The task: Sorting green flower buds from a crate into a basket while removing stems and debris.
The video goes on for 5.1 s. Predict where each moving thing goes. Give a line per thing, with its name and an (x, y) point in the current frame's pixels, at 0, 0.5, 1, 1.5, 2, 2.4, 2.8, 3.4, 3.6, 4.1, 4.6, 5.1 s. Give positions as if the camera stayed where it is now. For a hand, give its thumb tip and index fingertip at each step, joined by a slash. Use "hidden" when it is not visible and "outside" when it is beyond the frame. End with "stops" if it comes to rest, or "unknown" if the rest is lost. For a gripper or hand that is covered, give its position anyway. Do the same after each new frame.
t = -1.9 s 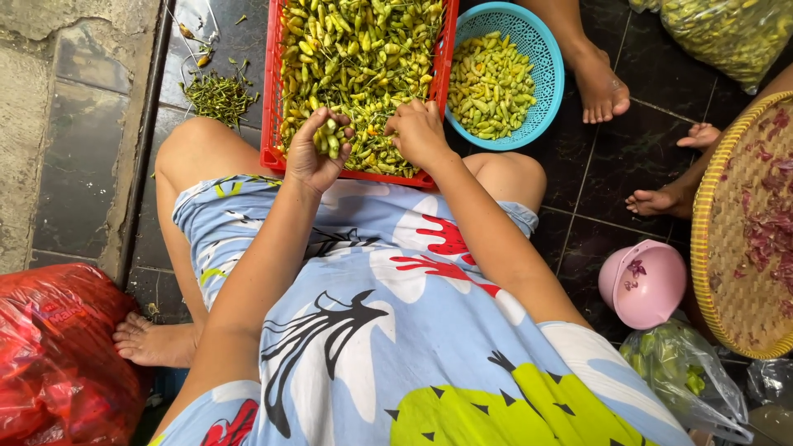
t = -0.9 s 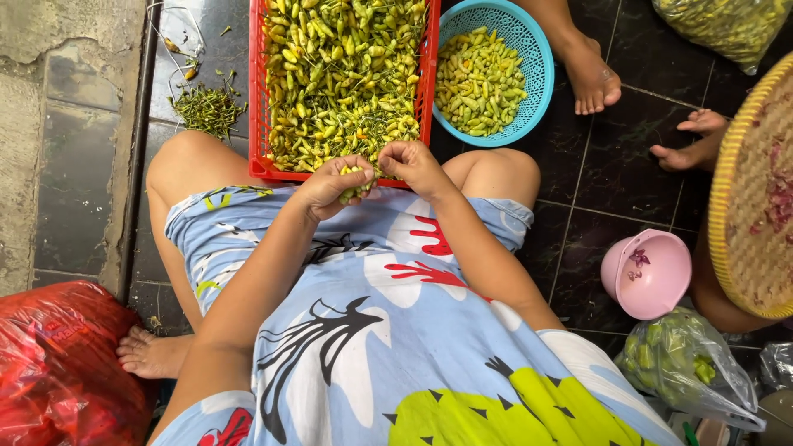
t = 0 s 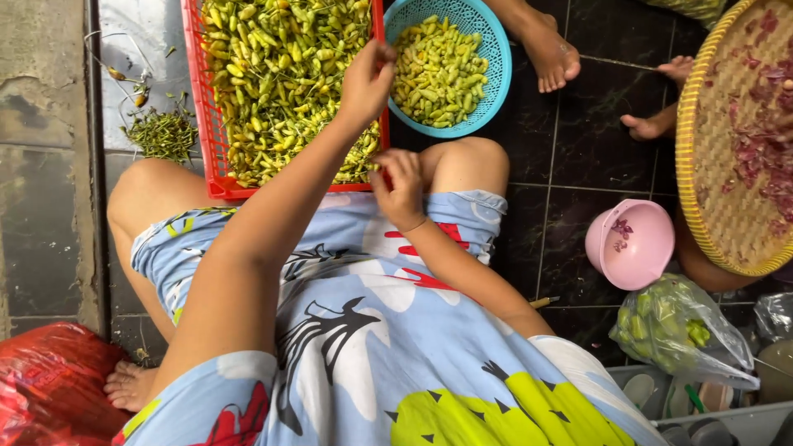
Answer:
handful of green buds: hidden hidden hidden hidden hidden hidden (283, 144) (280, 160) (300, 153) (276, 135) (260, 151) (277, 143)
left hand: (387, 65)/(394, 61) (360, 181)/(368, 142) (304, 166)/(321, 144) (279, 169)/(292, 127) (295, 182)/(300, 174) (283, 145)/(283, 130) (294, 150)/(289, 147) (292, 155)/(292, 149) (312, 143)/(311, 137) (296, 133)/(295, 128) (273, 144)/(271, 136) (295, 142)/(293, 140)
right hand: (373, 168)/(373, 161) (387, 149)/(385, 147) (384, 150)/(380, 151) (355, 140)/(354, 137) (313, 121)/(306, 109) (294, 116)/(298, 113) (289, 116)/(296, 127) (313, 133)/(309, 114) (314, 130)/(309, 121) (297, 111)/(298, 116) (320, 139)/(316, 126) (296, 126)/(295, 132)

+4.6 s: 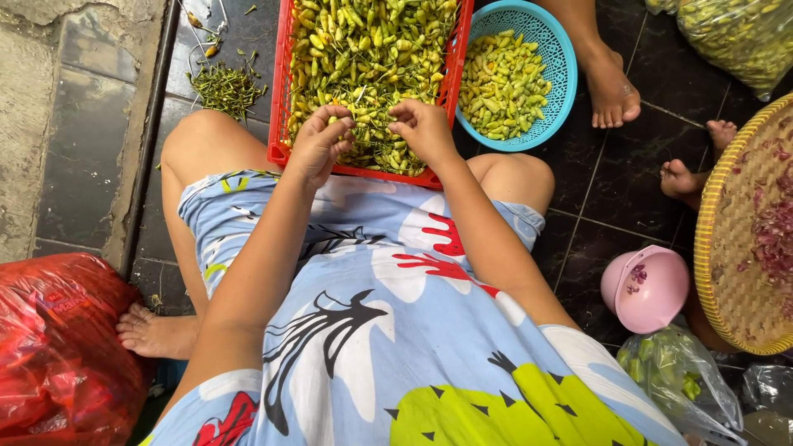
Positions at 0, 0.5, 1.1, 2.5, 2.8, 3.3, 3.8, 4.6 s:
handful of green buds: (335, 125) (355, 120) (324, 132) (356, 113) (360, 110) (329, 123) (369, 118) (320, 120)
left hand: (350, 121)/(347, 113) (372, 123)/(370, 121) (328, 113)/(330, 113) (370, 105)/(369, 96) (383, 105)/(381, 104) (335, 99)/(333, 98) (388, 113)/(384, 111) (331, 118)/(330, 96)
right hand: (390, 125)/(390, 112) (377, 108)/(374, 113) (374, 129)/(374, 120) (372, 105)/(372, 100) (398, 91)/(397, 97) (394, 147)/(397, 140) (390, 101)/(390, 97) (370, 106)/(379, 103)

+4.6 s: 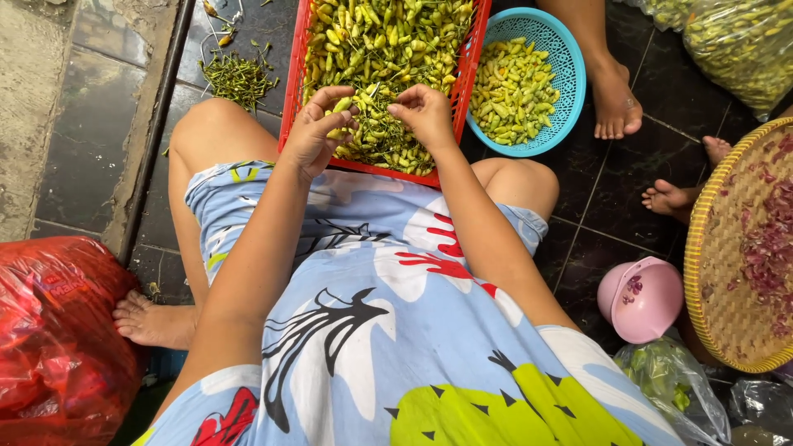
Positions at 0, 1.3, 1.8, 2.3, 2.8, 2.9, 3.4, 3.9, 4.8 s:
handful of green buds: (339, 116) (349, 109) (327, 119) (327, 128) (320, 127) (318, 127) (364, 110) (325, 124) (376, 121)
left hand: (351, 114)/(350, 93) (367, 97)/(364, 95) (337, 101)/(335, 92) (330, 116)/(332, 99) (317, 100)/(320, 95) (316, 100)/(319, 95) (378, 88)/(372, 88) (322, 94)/(334, 96) (389, 102)/(388, 101)
right hand: (387, 105)/(397, 102) (372, 99)/(373, 93) (357, 121)/(372, 128) (364, 137)/(364, 129) (351, 139)/(351, 127) (351, 140)/(352, 131) (379, 81)/(381, 83) (374, 139)/(375, 128) (391, 118)/(393, 108)

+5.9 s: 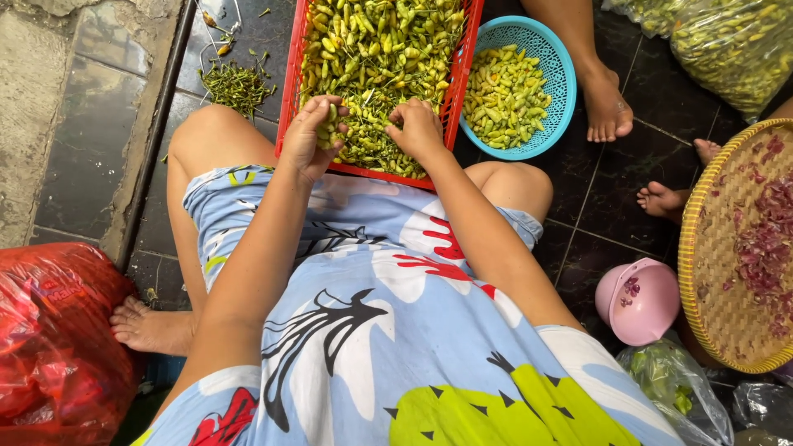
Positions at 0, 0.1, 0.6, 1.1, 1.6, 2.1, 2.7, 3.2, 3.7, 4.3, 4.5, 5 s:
handful of green buds: (328, 128) (326, 126) (366, 125) (369, 132) (372, 135) (391, 144) (398, 157) (408, 144) hidden hidden hidden hidden
left hand: (327, 100)/(338, 98) (324, 101)/(331, 94) (385, 110)/(383, 113) (386, 119)/(384, 121) (390, 126)/(392, 124) (408, 133)/(410, 131) (417, 160)/(416, 155) (427, 133)/(422, 135) (578, 55)/(552, 47) (295, 89)/(296, 90) (286, 117)/(287, 113) (269, 120)/(270, 116)
right hand: (387, 129)/(392, 122) (386, 129)/(391, 119) (389, 113)/(395, 113) (389, 116)/(395, 125) (395, 125)/(395, 124) (415, 136)/(414, 134) (417, 152)/(420, 156) (447, 120)/(449, 128) (426, 153)/(430, 152) (363, 142)/(356, 136) (322, 157)/(313, 145) (376, 145)/(381, 132)

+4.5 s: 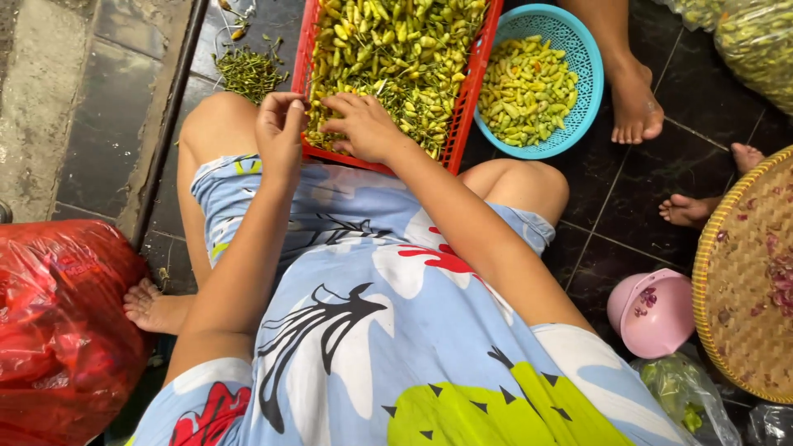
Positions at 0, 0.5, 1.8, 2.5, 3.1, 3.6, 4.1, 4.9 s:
handful of green buds: hidden hidden hidden hidden hidden (398, 110) (436, 139) (415, 141)
left hand: (298, 102)/(299, 98) (280, 105)/(282, 100) (290, 94)/(282, 85) (323, 112)/(304, 93) (365, 150)/(369, 137) (398, 110)/(402, 104) (439, 147)/(439, 135) (423, 141)/(414, 134)
right hand: (334, 145)/(325, 132) (390, 135)/(395, 122) (364, 118)/(335, 128) (452, 143)/(420, 127) (461, 157)/(453, 150) (467, 152)/(464, 142) (441, 125)/(441, 124) (424, 143)/(431, 141)

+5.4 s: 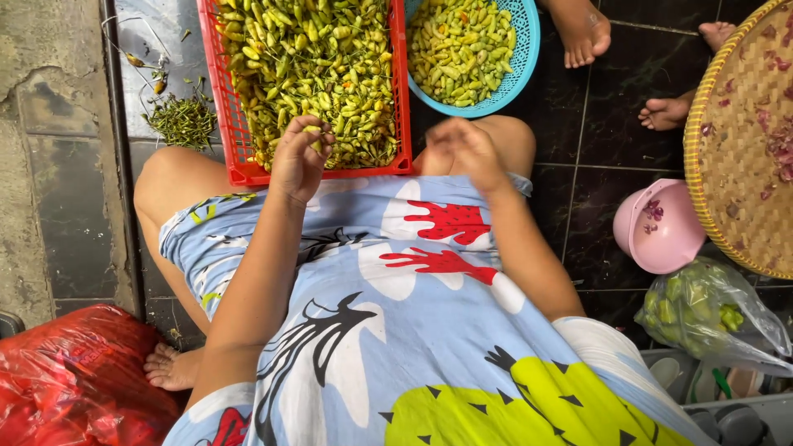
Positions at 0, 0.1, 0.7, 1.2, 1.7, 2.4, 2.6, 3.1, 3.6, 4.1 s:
handful of green buds: (315, 138) (306, 137) (310, 155) (346, 158) (309, 163) (324, 133) (319, 139) (285, 141) (317, 130) (286, 138)
left hand: (318, 132)/(315, 121) (303, 124)/(303, 117) (299, 136)/(310, 132) (357, 149)/(359, 149) (312, 148)/(310, 140) (335, 119)/(337, 120) (330, 127)/(330, 130) (285, 125)/(281, 120) (330, 118)/(329, 118) (283, 119)/(282, 116)
right hand: (446, 136)/(432, 131) (468, 158)/(453, 165) (367, 126)/(364, 118) (359, 152)/(361, 149) (367, 130)/(365, 120) (338, 119)/(342, 119) (333, 130)/(340, 130) (345, 140)/(347, 136) (332, 124)/(338, 131) (332, 130)/(331, 124)

